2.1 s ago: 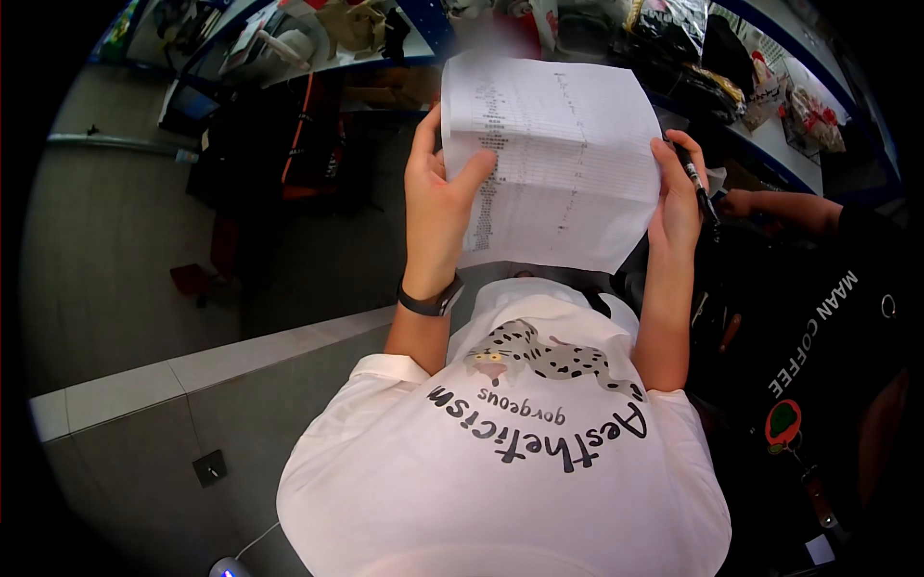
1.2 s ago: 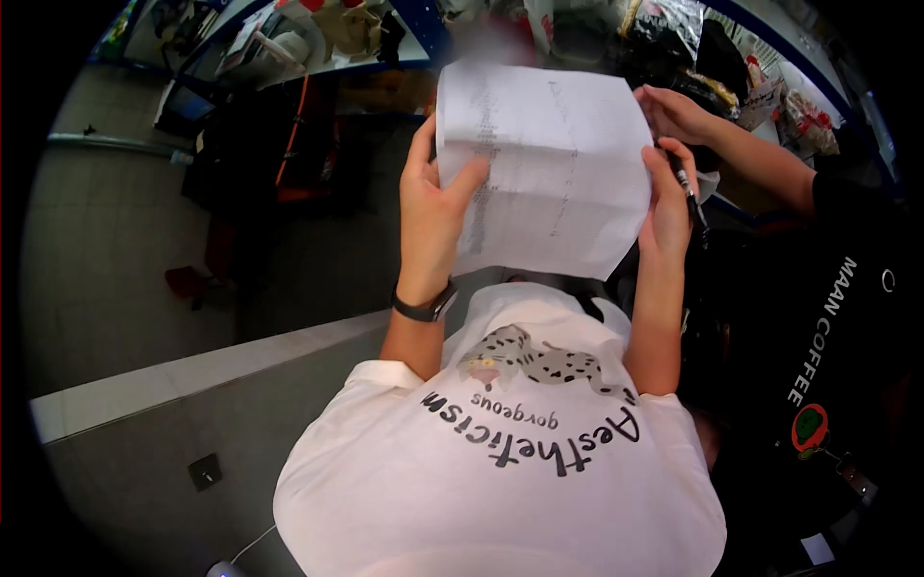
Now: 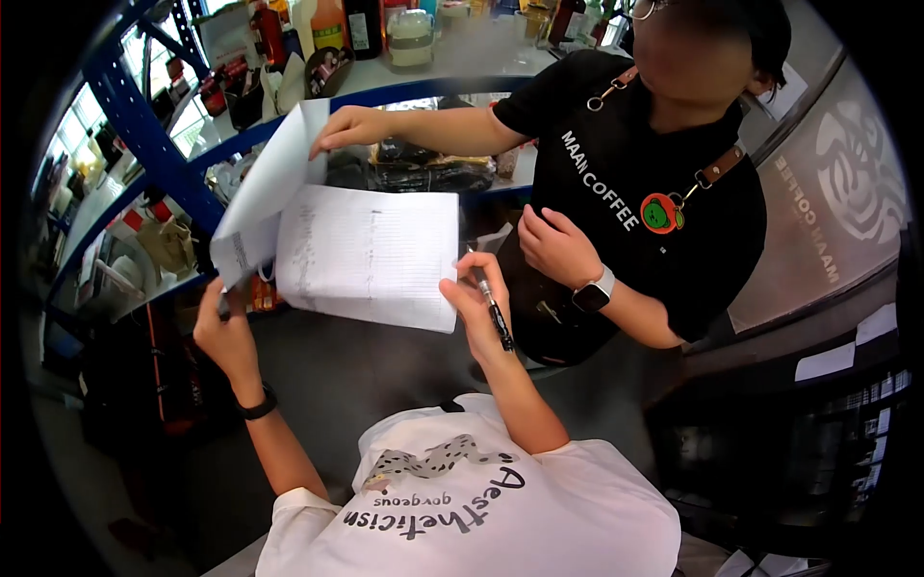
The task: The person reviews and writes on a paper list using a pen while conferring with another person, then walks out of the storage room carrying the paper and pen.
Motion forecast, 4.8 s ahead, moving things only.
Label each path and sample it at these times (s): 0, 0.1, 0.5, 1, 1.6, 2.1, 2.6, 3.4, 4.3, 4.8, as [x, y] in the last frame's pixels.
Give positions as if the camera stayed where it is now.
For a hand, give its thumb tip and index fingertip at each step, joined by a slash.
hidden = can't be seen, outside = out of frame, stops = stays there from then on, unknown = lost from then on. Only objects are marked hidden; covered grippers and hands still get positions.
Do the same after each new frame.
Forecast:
white printed paper list: [354, 248] [354, 249] [426, 266] [383, 212] [370, 143] [373, 141] [375, 144] [390, 261] [314, 388] [320, 440]
black pen: [492, 306] [490, 307] [489, 243] [488, 177] [457, 195] [389, 243] [392, 246] [392, 357] [357, 426] [352, 439]
left hand: [227, 287]/[221, 277] [200, 282]/[205, 262] [382, 335]/[433, 381] [293, 197]/[316, 195] [328, 168]/[326, 154] [334, 170]/[332, 155] [337, 175]/[335, 159] [338, 277]/[335, 251] [297, 403]/[297, 404] [310, 437]/[309, 442]
right hand: [441, 285]/[460, 269] [442, 286]/[459, 272] [441, 232]/[445, 214] [455, 160]/[448, 152] [430, 177]/[431, 156] [376, 240]/[363, 211] [380, 244]/[368, 210] [380, 345]/[365, 314] [348, 424]/[335, 413] [339, 436]/[332, 424]

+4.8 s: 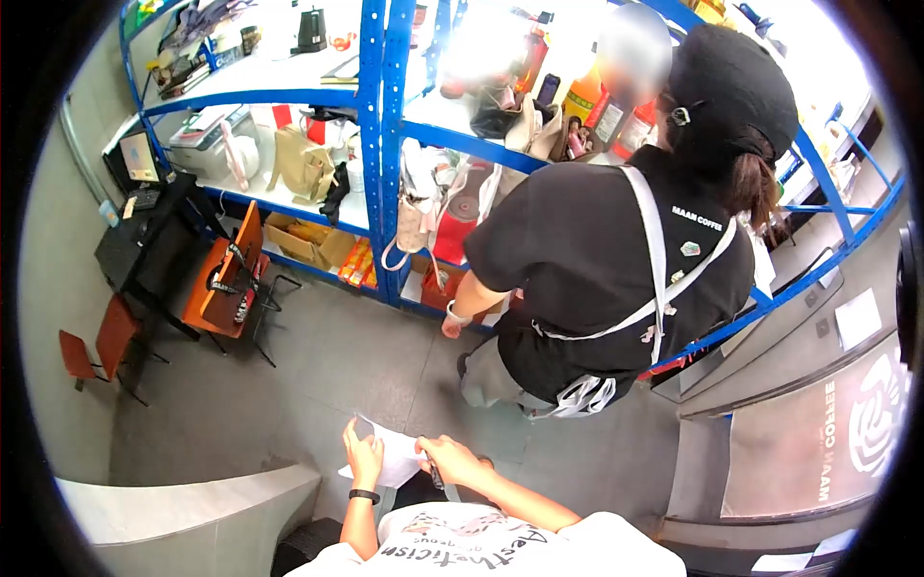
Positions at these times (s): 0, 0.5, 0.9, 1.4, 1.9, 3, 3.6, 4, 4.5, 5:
white printed paper list: [394, 453] [406, 426] [452, 433] [482, 461] [480, 403] [441, 340] [440, 348] [447, 332] [457, 296] [450, 291]
black pen: [433, 472] [434, 447] [499, 431] [538, 448] [536, 417] [489, 377] [487, 391] [497, 384] [534, 383] [526, 377]
left hand: [379, 440]/[374, 443] [385, 407]/[379, 411] [407, 399]/[414, 404] [439, 443]/[440, 442] [455, 366]/[454, 362] [428, 301]/[429, 300] [430, 305]/[429, 307] [430, 283]/[437, 285] [417, 238]/[438, 238] [407, 241]/[428, 237]
right hand: [422, 464]/[422, 451] [428, 445]/[429, 429] [494, 424]/[514, 407] [518, 448]/[518, 447] [516, 409]/[524, 412] [481, 361]/[482, 366] [476, 378]/[478, 382] [490, 362]/[494, 367] [534, 333]/[540, 345] [524, 329]/[530, 340]

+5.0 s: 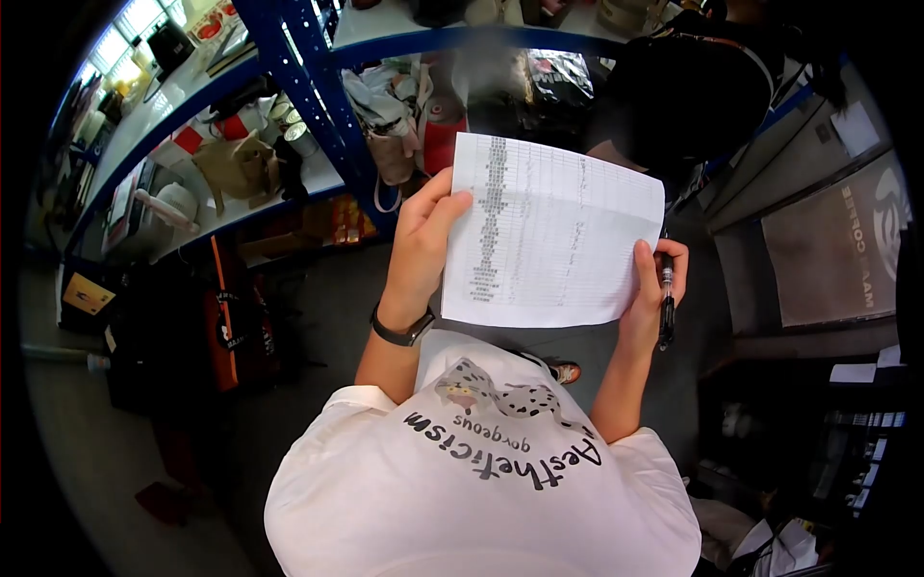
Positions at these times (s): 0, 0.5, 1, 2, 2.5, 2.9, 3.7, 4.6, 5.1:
white printed paper list: [549, 234] [557, 240] [556, 243] [560, 245] [566, 246] [567, 246] [563, 253] [566, 259] [571, 269]
black pen: [666, 296] [660, 294] [658, 297] [662, 310] [669, 312] [669, 312] [666, 319] [666, 326] [667, 328]
left hand: [466, 196]/[488, 177] [491, 217]/[497, 181] [496, 219]/[501, 184] [504, 223]/[506, 186] [508, 226]/[513, 191] [510, 226]/[513, 189] [507, 232]/[513, 197] [506, 234]/[514, 200] [511, 237]/[520, 204]
right hand: [643, 243]/[651, 250] [637, 248]/[646, 257] [635, 252]/[643, 260] [640, 262]/[647, 269] [647, 263]/[656, 268] [647, 264]/[657, 268] [644, 272]/[653, 275] [645, 278]/[654, 280] [646, 284]/[658, 287]

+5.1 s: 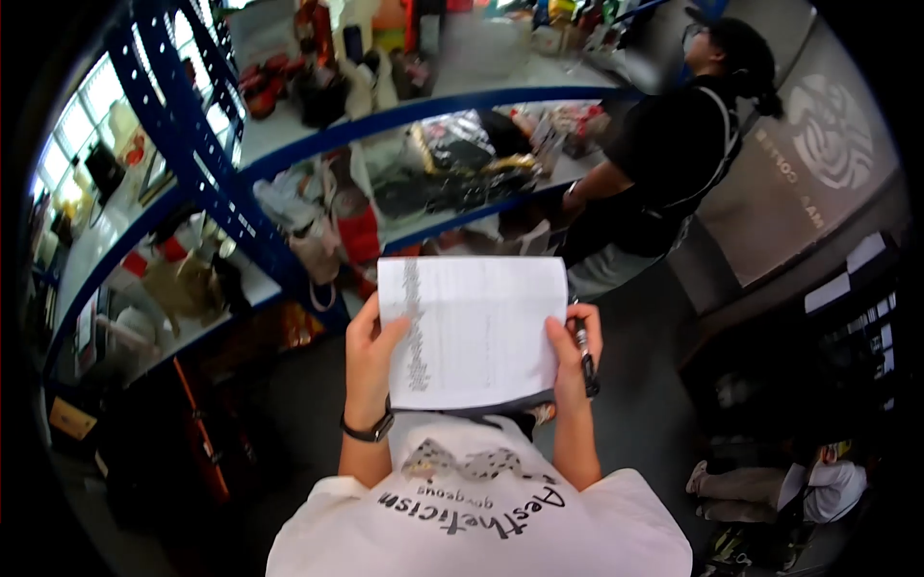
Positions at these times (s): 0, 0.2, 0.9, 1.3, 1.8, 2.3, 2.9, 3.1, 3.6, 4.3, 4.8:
white printed paper list: [471, 332] [477, 330] [476, 322] [475, 322] [471, 319] [460, 331] [445, 324] stops
black pen: [585, 353] [587, 352] [583, 349] [579, 344] [575, 332] [570, 328] [559, 323] [554, 324] [550, 328] stops
left hand: [407, 321]/[409, 290] [410, 315]/[413, 288] [435, 322]/[416, 280] [438, 317]/[417, 278] [435, 325]/[409, 289] [426, 341]/[394, 299] [393, 332]/[380, 289] [384, 326]/[379, 290] stops
right hand: [551, 321]/[565, 319] [554, 318]/[567, 316] [551, 316]/[563, 315] [548, 313]/[561, 311] [542, 307]/[552, 305] [530, 304]/[541, 301] [520, 299]/[529, 296] [515, 299]/[524, 298] [510, 305]/[520, 303] stops

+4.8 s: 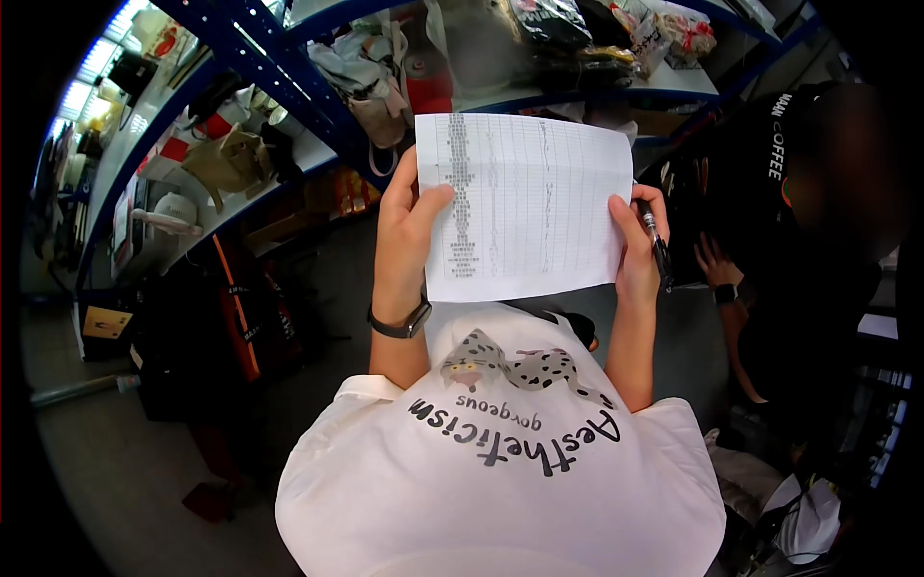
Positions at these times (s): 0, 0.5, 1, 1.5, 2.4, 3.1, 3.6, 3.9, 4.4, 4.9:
white printed paper list: [523, 208] [523, 206] [528, 211] [537, 213] [522, 219] [531, 227] [534, 237] [529, 241] [524, 243] [518, 215]
black pen: [654, 242] [658, 242] [660, 249] [663, 268] [632, 271] [656, 262] [658, 270] [656, 273] [653, 278] [709, 233]
left hand: [450, 190]/[451, 144] [452, 188]/[452, 143] [449, 228]/[449, 143] [469, 227]/[448, 146] [489, 221]/[452, 151] [499, 230]/[462, 154] [505, 240]/[464, 161] [503, 244]/[465, 163] [499, 244]/[460, 164] [478, 215]/[440, 139]
right hand: [616, 199]/[624, 199] [619, 198]/[626, 197] [623, 204]/[630, 203] [627, 216]/[639, 216] [576, 232]/[586, 225] [608, 212]/[621, 236] [610, 221]/[623, 245] [609, 221]/[622, 248] [605, 224]/[619, 250] [712, 186]/[688, 168]

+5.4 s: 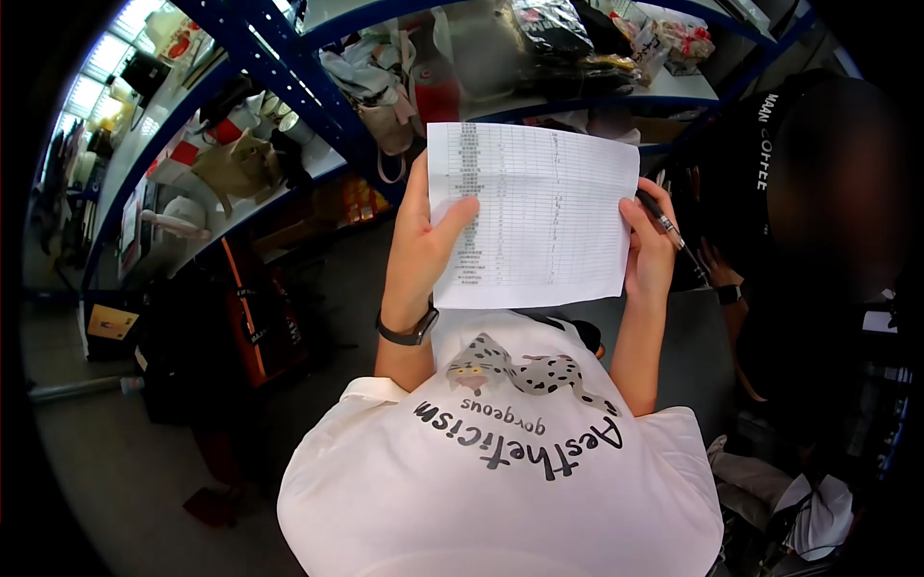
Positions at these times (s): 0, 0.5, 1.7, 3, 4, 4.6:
white printed paper list: [530, 216] [531, 221] [522, 229] [518, 223] [546, 218] [756, 236]
black pen: [670, 231] [663, 237] [645, 239] [638, 235] [659, 239] [790, 292]
left hand: [475, 203]/[456, 149] [465, 196]/[460, 151] [459, 206]/[454, 154] [457, 195]/[458, 156] [488, 184]/[493, 147] [749, 192]/[753, 173]
right hand: [623, 202]/[633, 183] [618, 206]/[627, 188] [602, 211]/[608, 192] [596, 210]/[604, 190] [621, 209]/[628, 193] [780, 261]/[784, 255]

